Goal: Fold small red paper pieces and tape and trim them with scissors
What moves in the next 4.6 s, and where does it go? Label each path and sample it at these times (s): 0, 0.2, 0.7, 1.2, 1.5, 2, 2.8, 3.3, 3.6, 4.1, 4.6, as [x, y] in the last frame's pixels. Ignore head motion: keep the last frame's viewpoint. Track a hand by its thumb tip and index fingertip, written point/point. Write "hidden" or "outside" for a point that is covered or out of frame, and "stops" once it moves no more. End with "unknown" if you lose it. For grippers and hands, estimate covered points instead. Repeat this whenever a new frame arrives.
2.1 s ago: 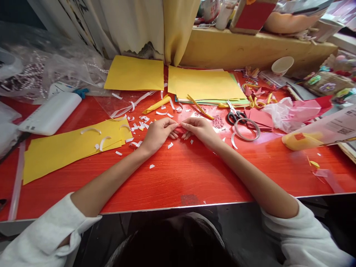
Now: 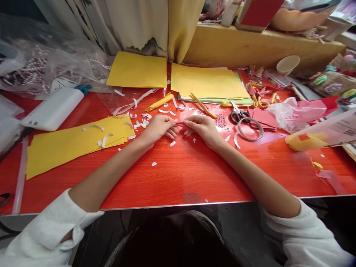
left hand: [179, 121]/[179, 128] [178, 121]/[178, 128] [182, 123]/[179, 128] [179, 123]/[179, 127] [180, 122]/[179, 127] [182, 121]/[184, 119] [184, 123]/[184, 118] [185, 123]/[187, 117] [184, 122]/[188, 118] [183, 123]/[186, 122] [185, 122]/[185, 123]

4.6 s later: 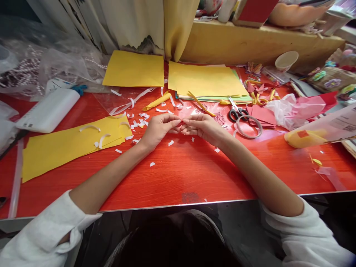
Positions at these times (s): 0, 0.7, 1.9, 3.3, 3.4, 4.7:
left hand: [183, 121]/[183, 122] [181, 119]/[183, 116] [183, 121]/[182, 124] [188, 131]/[187, 134] [189, 132]/[187, 134] [180, 118]/[185, 119]

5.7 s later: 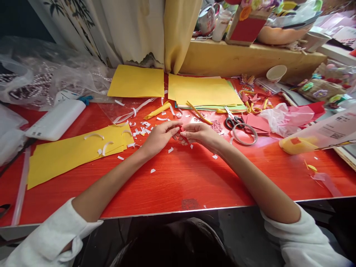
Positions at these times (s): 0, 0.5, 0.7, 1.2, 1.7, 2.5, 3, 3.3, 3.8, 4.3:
small folded red paper: [181, 130] [180, 131] [180, 133] [179, 133] [176, 138] [183, 126] [182, 127] [181, 129] [184, 138] [178, 136]
left hand: [180, 129]/[184, 125] [180, 133]/[184, 126] [180, 134]/[184, 127] [181, 133]/[182, 131] [179, 131]/[177, 135] [183, 132]/[185, 133] [185, 134]/[187, 135] [184, 137]/[184, 140] [180, 128]/[180, 129] [178, 128]/[178, 133]
right hand: [181, 135]/[178, 134] [179, 135]/[178, 138] [178, 137]/[177, 140] [176, 137]/[177, 142] [173, 146]/[183, 150] [187, 125]/[183, 124] [184, 130]/[183, 133] [182, 132]/[179, 133] [180, 132]/[179, 139] [176, 138]/[178, 142]

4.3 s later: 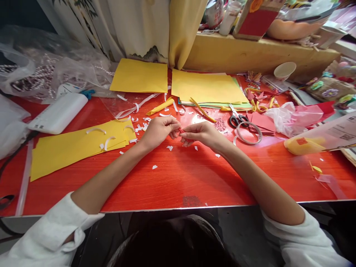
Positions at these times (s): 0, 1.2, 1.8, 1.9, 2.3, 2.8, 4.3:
right hand: [179, 135]/[180, 139] [181, 139]/[180, 143] [180, 141]/[180, 146] [180, 141]/[180, 146] [181, 142]/[180, 146] [185, 142]/[185, 147] [175, 141]/[179, 146]

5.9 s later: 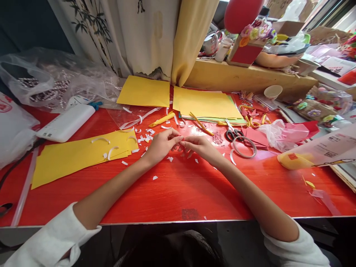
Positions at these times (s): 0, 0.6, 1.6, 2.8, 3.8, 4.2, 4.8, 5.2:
small folded red paper: [183, 142] [177, 150] [179, 150] [184, 147] [181, 155] [182, 154] [182, 170] [181, 162]
left hand: [183, 137]/[181, 142] [182, 141]/[178, 148] [184, 143]/[177, 147] [191, 145]/[187, 151] [194, 146]/[187, 158] [194, 147]/[188, 157] [184, 149]/[188, 148] [187, 163]/[182, 161]
right hand: [180, 143]/[179, 149] [175, 152]/[181, 159] [175, 154]/[179, 162] [185, 136]/[189, 144] [185, 137]/[184, 141] [185, 138]/[188, 145] [197, 135]/[190, 136] [192, 151]/[193, 154]

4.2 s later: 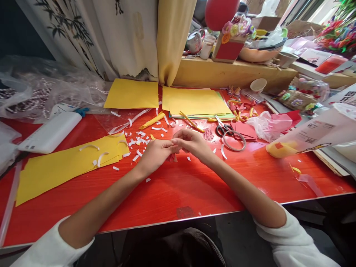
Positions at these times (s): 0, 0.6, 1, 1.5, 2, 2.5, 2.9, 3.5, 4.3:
small folded red paper: [172, 154] [174, 170] [173, 162] [171, 152] [175, 150] [176, 150] [175, 151] [175, 148] [176, 146]
left hand: [183, 146]/[179, 157] [174, 148]/[179, 147] [178, 162]/[174, 160] [175, 147]/[174, 152] [176, 142]/[170, 149] [174, 137]/[173, 141] [171, 139]/[169, 146] [174, 136]/[174, 142] [173, 137]/[171, 143]
right hand: [172, 138]/[177, 144] [186, 134]/[181, 135] [182, 150]/[184, 153] [170, 156]/[173, 162] [173, 155]/[177, 161] [178, 156]/[179, 162] [178, 156]/[179, 162] [177, 154]/[170, 156] [176, 154]/[175, 157]

